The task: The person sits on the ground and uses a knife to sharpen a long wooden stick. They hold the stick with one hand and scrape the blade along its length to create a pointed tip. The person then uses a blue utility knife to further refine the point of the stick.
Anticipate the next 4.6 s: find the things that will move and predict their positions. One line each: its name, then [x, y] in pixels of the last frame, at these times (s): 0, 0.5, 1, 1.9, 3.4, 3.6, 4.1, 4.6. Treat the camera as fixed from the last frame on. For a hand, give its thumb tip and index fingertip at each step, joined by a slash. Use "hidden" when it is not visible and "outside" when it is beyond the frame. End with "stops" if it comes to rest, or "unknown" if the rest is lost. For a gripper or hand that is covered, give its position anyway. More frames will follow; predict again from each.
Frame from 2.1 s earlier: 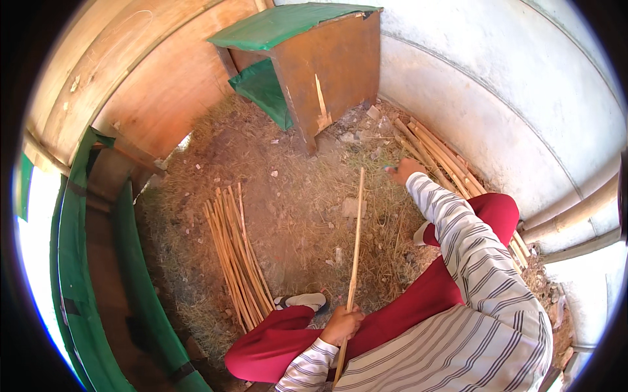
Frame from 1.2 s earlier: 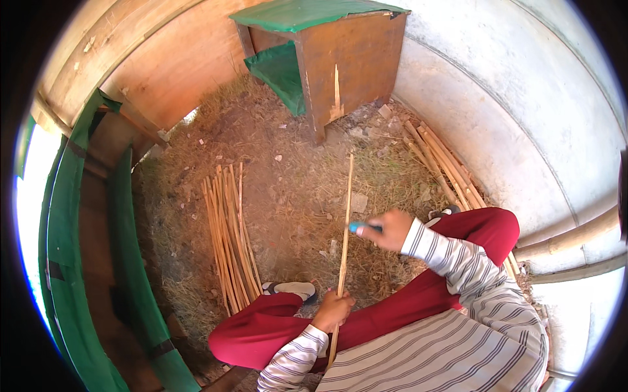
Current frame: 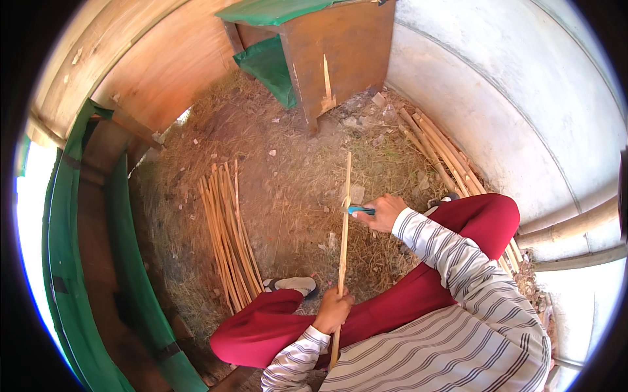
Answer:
blue utility knife: [359, 210] [372, 174] [382, 157] [354, 256] [347, 224] [343, 225] [354, 209] [357, 186]
left hand: [351, 297]/[347, 299] [355, 303]/[347, 303] [352, 297]/[342, 296] [352, 292]/[343, 292] [348, 289]/[339, 288] [346, 287]/[337, 287] [348, 294]/[340, 291] [350, 297]/[340, 295]
right hand: [355, 216]/[363, 211] [368, 176]/[379, 177] [378, 161]/[390, 164] [351, 263]/[359, 257] [347, 230]/[353, 225] [344, 231]/[350, 225] [349, 214]/[359, 212] [353, 190]/[361, 187]

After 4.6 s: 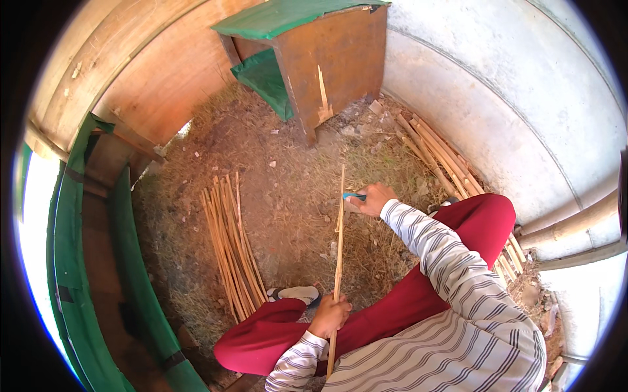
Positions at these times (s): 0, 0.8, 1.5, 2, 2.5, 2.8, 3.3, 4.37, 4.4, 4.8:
long wooden stick: [339, 268] [339, 262] [338, 265] [338, 260] [349, 267] [351, 267] [346, 263] [339, 261] [337, 261] [334, 260]
blue utility knife: [353, 196] [355, 221] [356, 247] [352, 261] [365, 219] [371, 193] [391, 159] [350, 257] [350, 257] [347, 243]
right hand: [349, 200]/[357, 197] [389, 167]/[402, 165] [353, 250]/[363, 247] [350, 267]/[358, 262] [361, 223]/[371, 218] [367, 196]/[379, 196] [388, 163]/[402, 165] [350, 265]/[362, 257] [350, 264]/[362, 257] [346, 250]/[355, 242]

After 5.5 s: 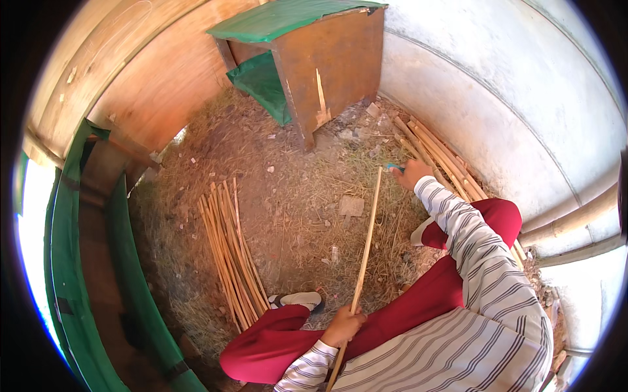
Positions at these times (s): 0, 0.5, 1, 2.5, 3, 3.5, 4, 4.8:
long wooden stick: [362, 274] [345, 269] [342, 271] [350, 272] [349, 272] [353, 278] [354, 281] [345, 278]
blue utility knife: [394, 167] [359, 250] [355, 264] [363, 231] [362, 239] [366, 217] [372, 191] [357, 261]
left hand: [364, 317]/[357, 318] [359, 310]/[347, 311] [359, 306]/[348, 307] [361, 312]/[351, 312] [360, 311]/[352, 310] [360, 315]/[353, 315] [360, 317]/[354, 316] [357, 309]/[350, 308]
right hand: [391, 169]/[402, 173] [356, 254]/[362, 251] [353, 271]/[363, 264] [358, 235]/[371, 237] [357, 248]/[366, 242] [361, 224]/[370, 221] [368, 198]/[380, 198] [353, 265]/[363, 261]

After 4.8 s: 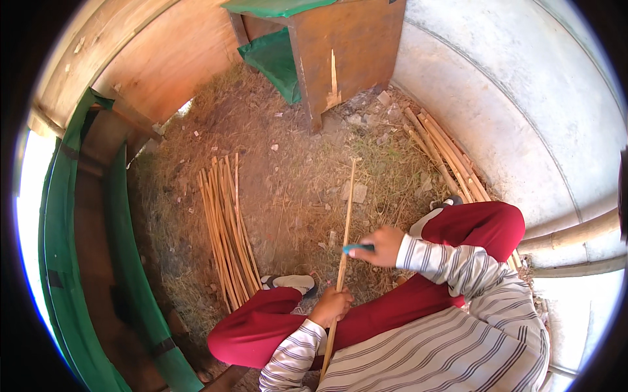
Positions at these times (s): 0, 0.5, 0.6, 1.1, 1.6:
long wooden stick: [342, 265] [353, 262] [353, 261] [346, 258] [358, 261]
blue utility knife: [357, 248] [371, 226] [371, 224] [362, 227] [384, 189]
right hand: [353, 252]/[363, 249] [364, 236]/[374, 233] [365, 233]/[374, 231] [357, 237]/[365, 233] [377, 198]/[386, 197]

